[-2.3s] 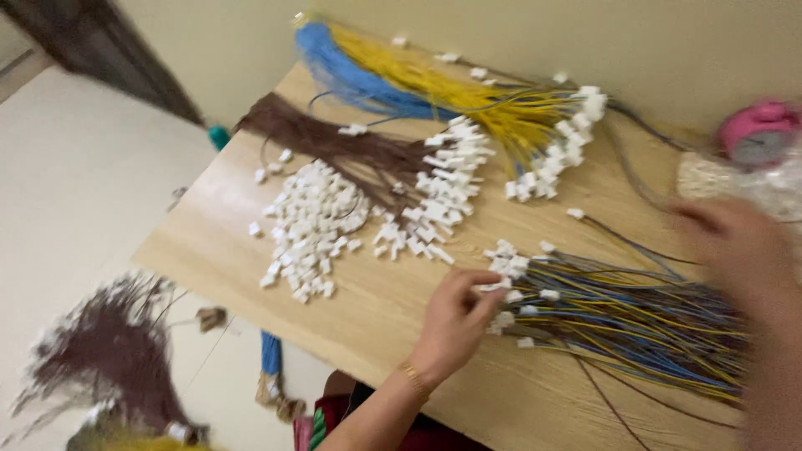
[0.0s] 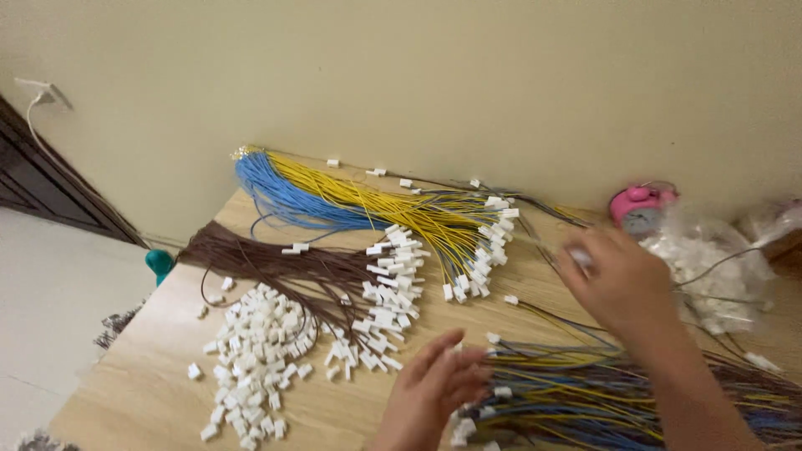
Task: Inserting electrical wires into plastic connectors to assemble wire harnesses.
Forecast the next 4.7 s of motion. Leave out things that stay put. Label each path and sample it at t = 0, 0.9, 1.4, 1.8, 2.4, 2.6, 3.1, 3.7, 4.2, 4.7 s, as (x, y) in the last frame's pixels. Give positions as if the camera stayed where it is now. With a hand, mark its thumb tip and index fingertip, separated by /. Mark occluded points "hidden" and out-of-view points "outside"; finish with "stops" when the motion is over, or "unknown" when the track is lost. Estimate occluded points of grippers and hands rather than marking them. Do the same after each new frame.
blue and yellow wire pair: (536, 238) (617, 380) (507, 428) (507, 409) (524, 418) (528, 417) (454, 395) (456, 394) (459, 393) (460, 403)
small white plastic connector: hidden hidden hidden hidden (333, 367) (380, 376) (398, 373) (402, 379) (405, 381) (412, 385)
left hand: (448, 352)/(459, 333) (413, 273)/(429, 267) (373, 400)/(395, 387) (295, 384)/(288, 370) (330, 380)/(333, 362) (370, 384)/(379, 350) (387, 370)/(395, 355) (389, 379)/(399, 360) (390, 381)/(401, 363) (399, 387)/(405, 369)
right hand: (561, 257)/(570, 246) (777, 446)/(778, 419) (421, 404)/(418, 374) (419, 409)/(418, 401) (419, 399)/(418, 394) (423, 402)/(425, 399) (433, 399)/(438, 392) (433, 397)/(443, 392) (440, 399)/(447, 394) (436, 406)/(444, 400)

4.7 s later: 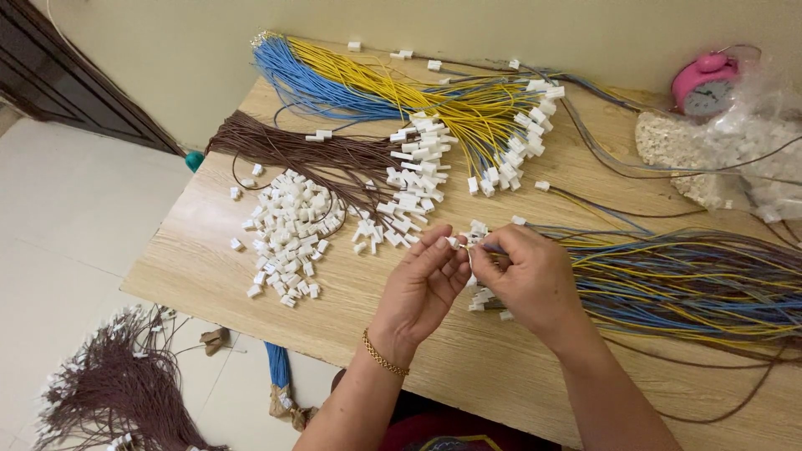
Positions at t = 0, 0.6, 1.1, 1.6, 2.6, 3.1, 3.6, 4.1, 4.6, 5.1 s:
blue and yellow wire pair: (499, 253) (468, 243) (466, 246) (469, 248) (488, 261) (486, 260) (487, 261) (486, 263) (481, 263) (453, 266)
small white plastic connector: (452, 242) (451, 239) (446, 243) (452, 245) (456, 250) (455, 253) (457, 254) (456, 258) (452, 259) (424, 268)
left hand: (439, 242)/(445, 229) (438, 240)/(444, 229) (434, 241)/(438, 229) (438, 246)/(442, 233) (443, 249)/(448, 236) (441, 253)/(444, 243) (444, 253)/(448, 241) (447, 257)/(454, 248) (441, 258)/(446, 249) (414, 266)/(420, 261)
right hand: (475, 252)/(483, 249) (481, 243)/(481, 237) (476, 252)/(482, 244) (472, 255)/(478, 249) (468, 259)/(477, 252) (465, 259)/(474, 254) (470, 262)/(477, 254) (464, 260)/(474, 257) (464, 259)/(473, 257) (395, 170)/(401, 158)

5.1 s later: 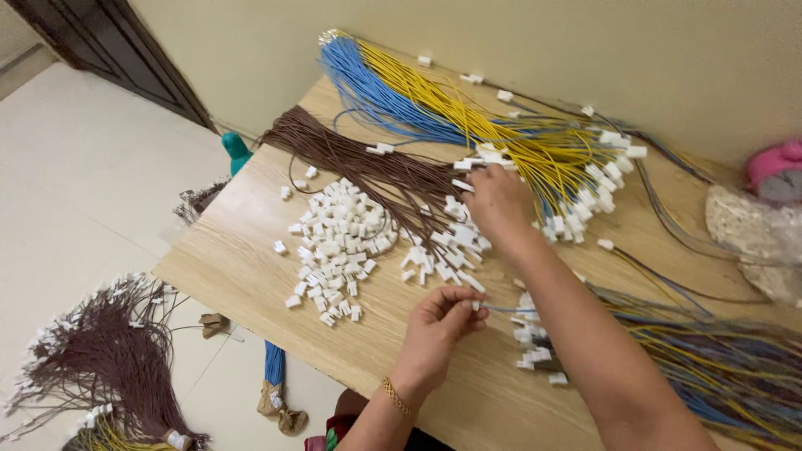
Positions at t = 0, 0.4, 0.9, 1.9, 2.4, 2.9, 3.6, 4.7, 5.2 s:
blue and yellow wire pair: (508, 309) (507, 304) (533, 276) (625, 341) (525, 295) (536, 295) (538, 298) (704, 352) (696, 333)
small white plastic connector: (476, 306) (476, 299) (484, 268) (493, 281) (497, 287) (512, 288) (515, 291) (526, 301) (536, 298)
brown wire with white connector: hidden (412, 178) (427, 236) (489, 283) (622, 438) outside outside outside outside
left hand: (466, 301)/(473, 298) (467, 295)/(476, 289) (472, 259)/(487, 258) (528, 312)/(537, 315) (491, 288)/(497, 276) (499, 284)/(506, 276) (504, 286)/(512, 277) (517, 300)/(521, 291) (528, 290)/(531, 285)
right hand: (459, 198)/(465, 187) (460, 195)/(463, 190) (596, 348)/(598, 331) (504, 297)/(510, 267) (554, 306)/(550, 297) (554, 309)/(558, 306) (555, 311)/(561, 310) (563, 321)/(580, 276) unknown

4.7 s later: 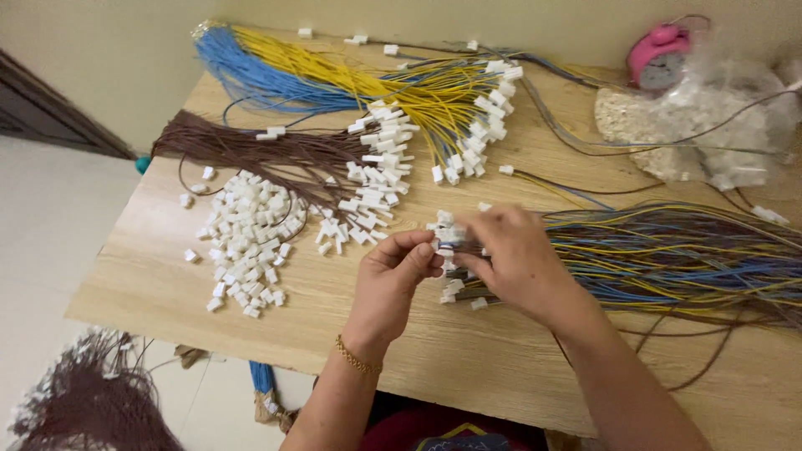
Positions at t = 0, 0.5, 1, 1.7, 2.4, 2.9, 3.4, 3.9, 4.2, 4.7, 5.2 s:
blue and yellow wire pair: (589, 251) (592, 236) (596, 223) hidden hidden hidden hidden hidden hidden hidden hidden
small white plastic connector: (435, 247) (451, 242) (465, 233) hidden hidden hidden hidden hidden hidden hidden hidden
brown wire with white connector: (652, 332) (616, 380) (609, 231) hidden hidden hidden hidden hidden hidden hidden hidden
blue and yellow wire pair: hidden hidden hidden (449, 99) (617, 268) (568, 298) (513, 286) (545, 267) (541, 274) (464, 255) (459, 260)
left hand: (425, 249)/(430, 239) (442, 236)/(445, 231) (462, 244)/(459, 236) (425, 276)/(426, 266) (477, 182)/(497, 182) (413, 207)/(434, 210) (424, 273)/(435, 261) (285, 264)/(280, 264) (293, 266)/(294, 261) (318, 262)/(309, 257) (392, 259)/(392, 241)

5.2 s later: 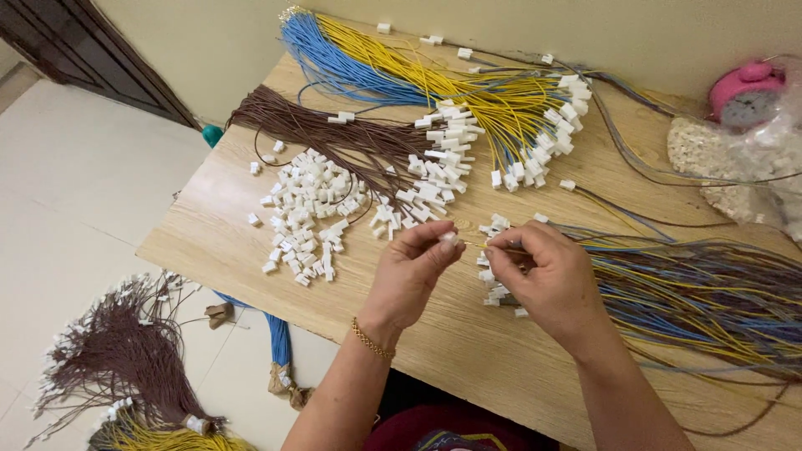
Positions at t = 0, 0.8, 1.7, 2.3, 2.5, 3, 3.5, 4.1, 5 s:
blue and yellow wire pair: (516, 254) (492, 254) (490, 251) (497, 257) (493, 253) (502, 258) (486, 249) stops
small white plastic connector: (449, 238) (464, 245) (466, 245) (466, 248) (469, 247) (472, 249) (460, 246) (462, 248) (467, 251)
left hand: (446, 246)/(448, 229) (453, 248)/(459, 234) (459, 248)/(463, 235) (458, 249)/(462, 238) (460, 250)/(464, 238) (464, 252)/(467, 240) (451, 247)/(455, 238) (452, 249)/(455, 240) (457, 252)/(460, 241)

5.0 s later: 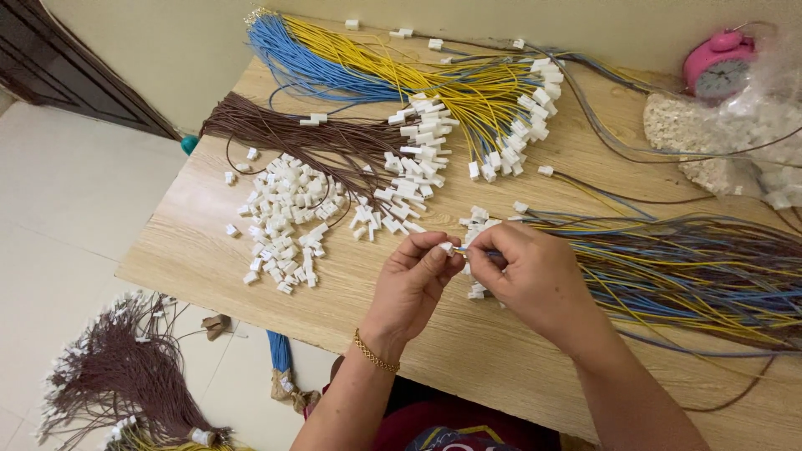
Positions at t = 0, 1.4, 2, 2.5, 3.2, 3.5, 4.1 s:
blue and yellow wire pair: (464, 252) (519, 284) (453, 285) (481, 244) (553, 335) (536, 356) (456, 250)
small white plastic connector: (446, 248) hidden (425, 293) (436, 238) stops
brown wire with white connector: hidden hidden (359, 154) (387, 165) (533, 230) (387, 214) (550, 359)
left hand: (436, 250)/(438, 239) (418, 290)/(426, 280) (418, 295)/(423, 289) (422, 232)/(438, 220) (461, 220)/(470, 217) (492, 265)/(500, 259) (419, 239)/(428, 226)
right hand: (470, 255)/(477, 251) (344, 239)/(348, 228) (410, 171)/(422, 166) (511, 221)/(511, 211) unknown

